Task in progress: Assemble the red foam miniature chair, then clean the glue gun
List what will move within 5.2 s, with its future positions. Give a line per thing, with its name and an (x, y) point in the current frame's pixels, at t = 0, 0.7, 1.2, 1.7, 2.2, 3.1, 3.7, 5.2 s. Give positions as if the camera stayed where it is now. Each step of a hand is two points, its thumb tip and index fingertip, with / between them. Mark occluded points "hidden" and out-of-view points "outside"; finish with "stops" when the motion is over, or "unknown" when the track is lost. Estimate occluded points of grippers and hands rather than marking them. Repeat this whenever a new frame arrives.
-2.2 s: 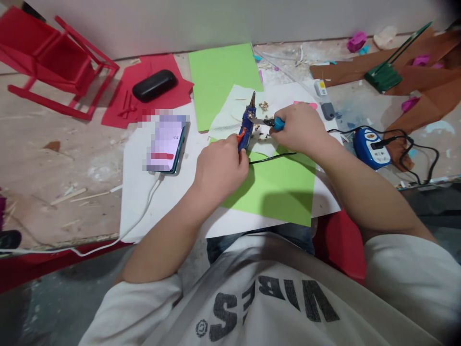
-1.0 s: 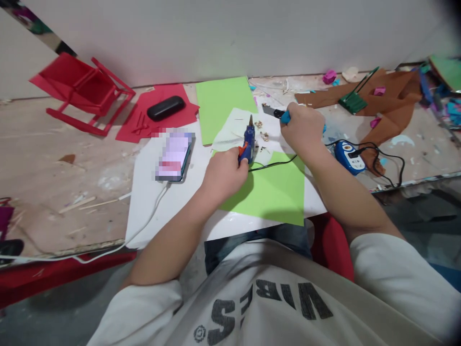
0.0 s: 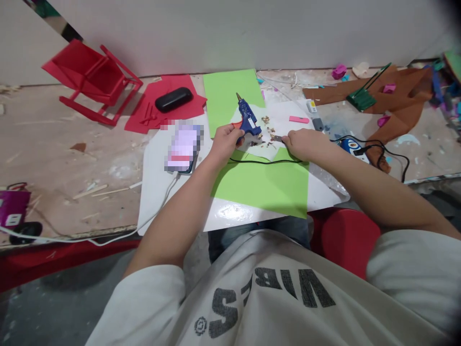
blue hot glue gun: (248, 117) (247, 110) (279, 128) (332, 115) (354, 110) (351, 118) stops
blue and black utility knife: (287, 140) (329, 123) (290, 167) (338, 134) (363, 117) (367, 104) (280, 120) (270, 124)
metal utility knife blade: (276, 138) (313, 108) (311, 140) hidden hidden (359, 75) (289, 68) (274, 72)
left hand: (245, 130)/(237, 136) (243, 126)/(239, 134) (265, 141)/(253, 148) (251, 138)/(246, 138) (240, 139)/(238, 134) (227, 130)/(227, 126) (283, 149)/(272, 160) (277, 150)/(267, 160)
right hand: (281, 137)/(288, 142) (306, 121)/(319, 135) (263, 154)/(274, 159) unknown

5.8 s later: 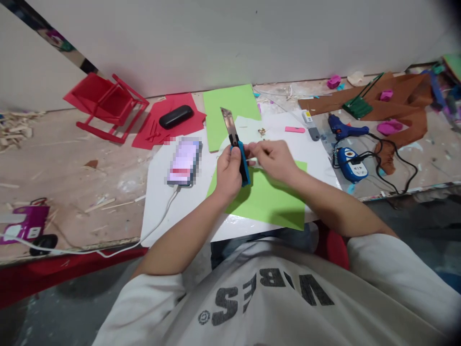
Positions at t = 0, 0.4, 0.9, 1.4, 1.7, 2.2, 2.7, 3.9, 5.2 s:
blue and black utility knife: (239, 157) (243, 166) (252, 170) (254, 168) (255, 167) (240, 158) (241, 152) (226, 148) (210, 149)
metal utility knife blade: (228, 120) (238, 125) (255, 134) (257, 134) (257, 132) (229, 128) (227, 130) hidden (275, 114)
left hand: (240, 141)/(248, 149) (246, 137)/(250, 153) (261, 148)/(259, 161) (262, 148)/(258, 162) (264, 149)/(258, 161) (251, 153)/(242, 140) (248, 144)/(246, 143) (206, 125)/(227, 134) (183, 126)/(202, 135)
right hand: (243, 140)/(260, 160) (288, 116)/(292, 122) (253, 134)/(258, 145) (250, 133)/(260, 148) (251, 132)/(260, 147) (248, 139)/(254, 147) (244, 144)/(247, 169) (236, 153)/(242, 172) (272, 108)/(274, 114)

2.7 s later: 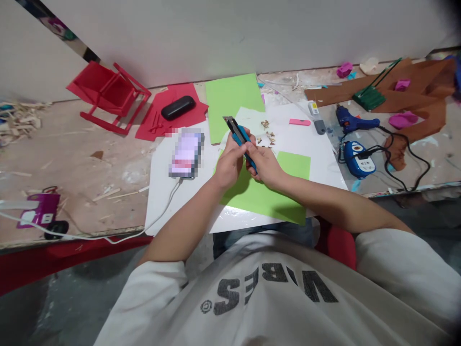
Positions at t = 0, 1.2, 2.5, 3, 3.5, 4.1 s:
blue and black utility knife: (242, 144) (226, 140) (211, 141) (220, 145) (233, 149) (241, 142)
metal utility knife blade: (228, 120) hidden (280, 105) (316, 71) hidden hidden
left hand: (249, 136)/(247, 135) (206, 116)/(229, 125) (183, 116)/(203, 127) (200, 120)/(217, 131) (226, 121)/(243, 136) (251, 142)/(246, 138)
right hand: (245, 135)/(249, 162) (236, 145)/(243, 164) (276, 99)/(279, 105) (325, 73)/(327, 81) (303, 61)/(300, 71) (248, 144)/(257, 135)

